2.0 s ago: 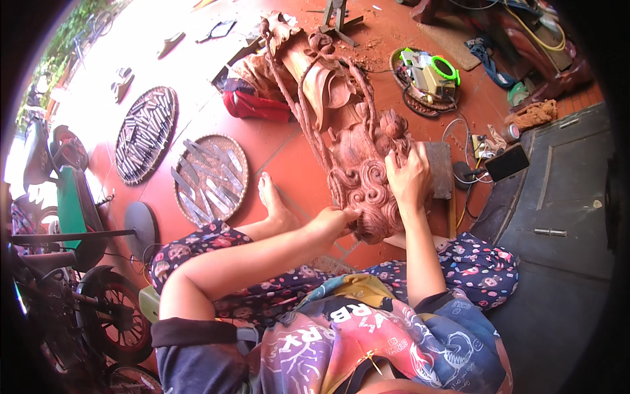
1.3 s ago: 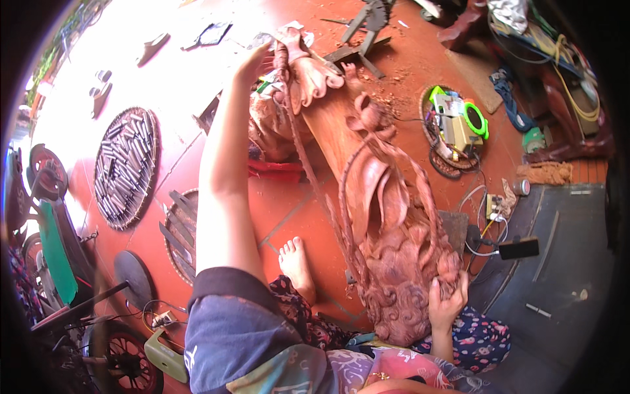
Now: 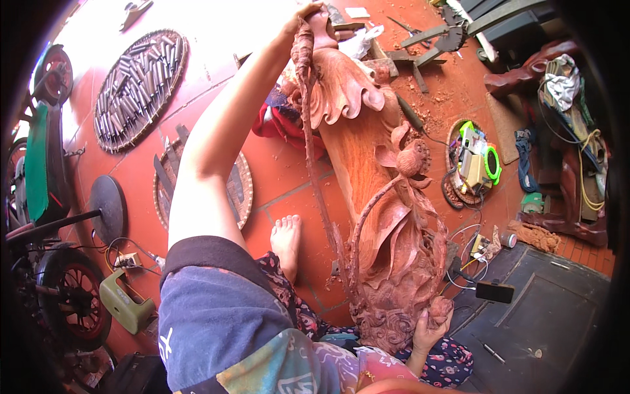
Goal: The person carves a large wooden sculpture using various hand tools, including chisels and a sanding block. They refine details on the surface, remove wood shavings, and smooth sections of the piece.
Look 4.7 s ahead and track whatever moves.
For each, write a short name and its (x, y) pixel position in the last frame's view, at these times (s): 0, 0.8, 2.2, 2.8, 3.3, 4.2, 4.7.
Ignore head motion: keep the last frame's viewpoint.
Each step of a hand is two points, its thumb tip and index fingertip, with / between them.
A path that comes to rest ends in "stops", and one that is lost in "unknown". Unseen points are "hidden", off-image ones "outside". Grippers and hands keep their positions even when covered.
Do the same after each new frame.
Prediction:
large carved wooden sculpture: (374, 192) (383, 184) (405, 168) (402, 164) (407, 169) (405, 172) (404, 181)
bundle of red and beige cloth: (283, 118) (283, 118) (302, 93) (299, 93) (309, 101) (302, 115) (302, 115)
left hand: (321, 5)/(331, 18) (333, 13)/(340, 21) (294, 122)/(300, 117) (311, 67)/(299, 60) (313, 91)/(319, 74) (341, 19)/(346, 18) (355, 14)/(358, 16)
right hand: (426, 312)/(440, 304) (440, 309)/(465, 294) outside outside/(347, 3) (366, 1)/(352, 5) (345, 8)/(334, 14) (405, 7)/outside

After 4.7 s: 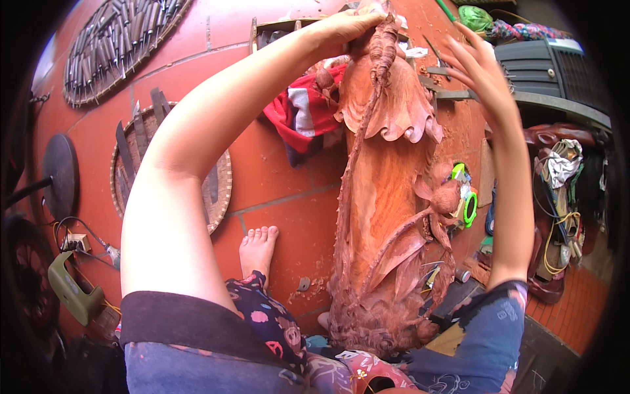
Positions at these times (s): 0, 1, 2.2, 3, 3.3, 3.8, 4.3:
large carved wooden sculpture: (386, 197) (365, 224) (402, 280) (400, 308) (399, 311) (399, 303) (374, 260)
grey wooden support block: hidden (405, 286) (405, 286) (388, 265) (384, 238) (343, 271) (307, 306)
left hand: (393, 21)/(389, 23) (336, 17)/(341, 21) (337, 356)/(376, 338) (351, 339)/(386, 319) (350, 337)/(388, 315) (356, 335)/(390, 317) (358, 320)/(391, 313)
right hand: (453, 39)/(455, 27) (361, 351)/(401, 339) (377, 317)/(418, 304) (406, 252)/(410, 247) (397, 239)/(403, 228) (373, 256)/(380, 247) (365, 338)/(372, 325)

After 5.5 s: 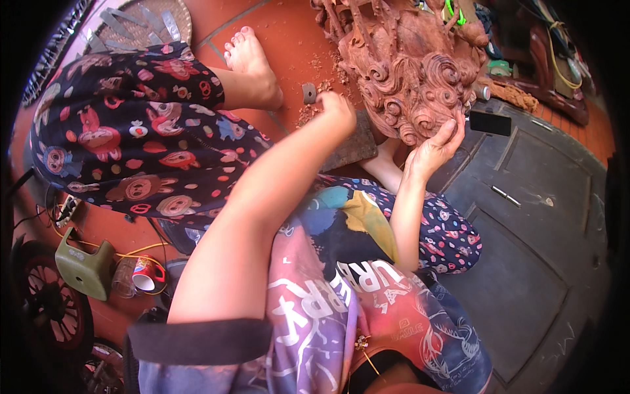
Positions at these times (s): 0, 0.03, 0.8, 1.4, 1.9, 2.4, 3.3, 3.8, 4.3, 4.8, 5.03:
large carved wooden sculpture: (404, 54) (402, 54) (409, 64) (408, 60) (403, 60) (404, 64) (403, 48) (383, 16) (364, 1) stops
grey wooden support block: (349, 140) (343, 138) (311, 97) (325, 91) (337, 96) (340, 103) (325, 83) stops
left hand: (340, 138)/(338, 110) (346, 142)/(349, 119) (350, 91)/(332, 57) (340, 115)/(318, 74) (329, 96)/(304, 64) (332, 89)/(315, 60) (304, 73)/(297, 66) (337, 78)/(330, 77) (350, 173)/(376, 129) outside (219, 8)/(203, 14)
right hand: (450, 120)/(456, 112) (451, 120)/(457, 113) (459, 122)/(462, 113) (450, 124)/(457, 116) (446, 126)/(454, 117) (438, 127)/(452, 121) (422, 134)/(446, 129) (395, 134)/(446, 112) (444, 205)/(466, 159) (513, 98)/(492, 61) (502, 77)/(460, 39)

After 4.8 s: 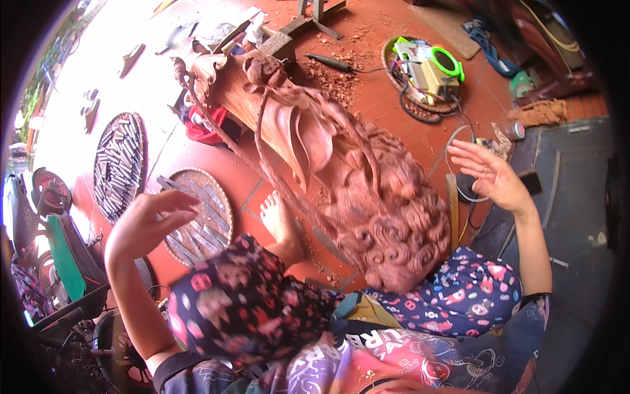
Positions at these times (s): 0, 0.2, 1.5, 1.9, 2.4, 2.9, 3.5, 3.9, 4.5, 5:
large carved wooden sculpture: (320, 158) (320, 158) (334, 163) (326, 164) (323, 155) (339, 161) (373, 165) (373, 142) (364, 142) (319, 155)
flat steel scraper blade: hidden hidden hidden hidden hidden hidden hidden (207, 254) (203, 245) (250, 197)
left hand: (192, 215)/(196, 205) (231, 216)/(226, 215) (324, 140)/(305, 132) (329, 146)/(314, 144) (268, 205)/(269, 204) (236, 207)/(238, 206) (238, 232)/(229, 234) (244, 228)/(241, 227) (224, 241)/(222, 249) (260, 230)/(258, 227)
right hand: (475, 191)/(456, 144) (450, 181)/(418, 140) (428, 208)/(404, 180) (431, 204)/(408, 178) (439, 217)/(410, 183) (441, 213)/(418, 181) (463, 202)/(456, 180) (480, 180)/(471, 166) (472, 176)/(457, 168) (404, 187)/(373, 157)

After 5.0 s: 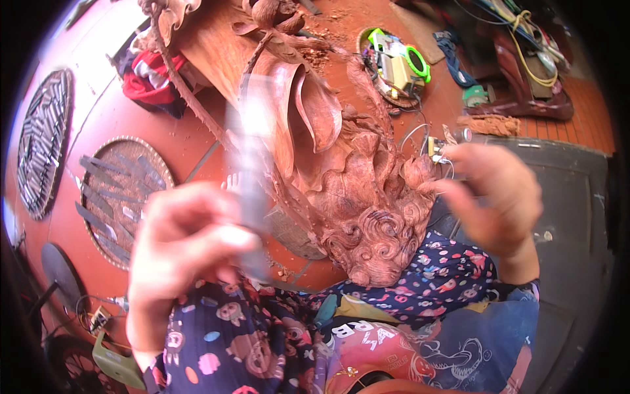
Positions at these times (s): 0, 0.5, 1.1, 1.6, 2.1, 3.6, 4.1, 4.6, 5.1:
flat steel scraper blade: (252, 177) (387, 152) (339, 116) (342, 122) (341, 115) (344, 105) (341, 99) (341, 86) (349, 104)
left hand: (248, 231)/(240, 227) (320, 231)/(321, 218) (301, 192)/(304, 184) (239, 167)/(247, 162) (260, 187)/(261, 183) stops
right hand: (442, 181)/(442, 145) (391, 139)/(388, 127) (348, 108)/(356, 100) (346, 109)/(352, 99) (346, 106)/(352, 96) (351, 104)/(361, 93) (349, 90)/(355, 83) (343, 84)/(352, 76) (357, 98)/(360, 87)

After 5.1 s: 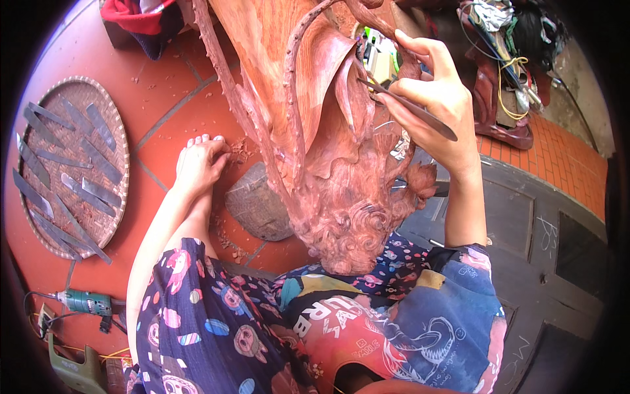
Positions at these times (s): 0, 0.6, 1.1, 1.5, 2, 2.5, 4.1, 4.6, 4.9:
flat steel scraper blade: (408, 108) (413, 92) (453, 132) (410, 127) (397, 113) (390, 106) (397, 112) (400, 128) (396, 128)
left hand: (225, 157)/(222, 152) (225, 156)/(222, 152) (218, 165)/(217, 158) (350, 174)/(380, 136) (352, 173)/(360, 153) (352, 165)/(358, 138) (359, 181)/(371, 127) (352, 188)/(364, 146) (350, 186)/(362, 146)
right hand: (388, 95)/(396, 88) (390, 89)/(397, 80) (420, 109)/(427, 106) (396, 121)/(409, 107) (382, 111)/(399, 104) (374, 101)/(391, 100) (380, 104)/(394, 102) (386, 123)/(402, 123) (387, 139)/(397, 128)

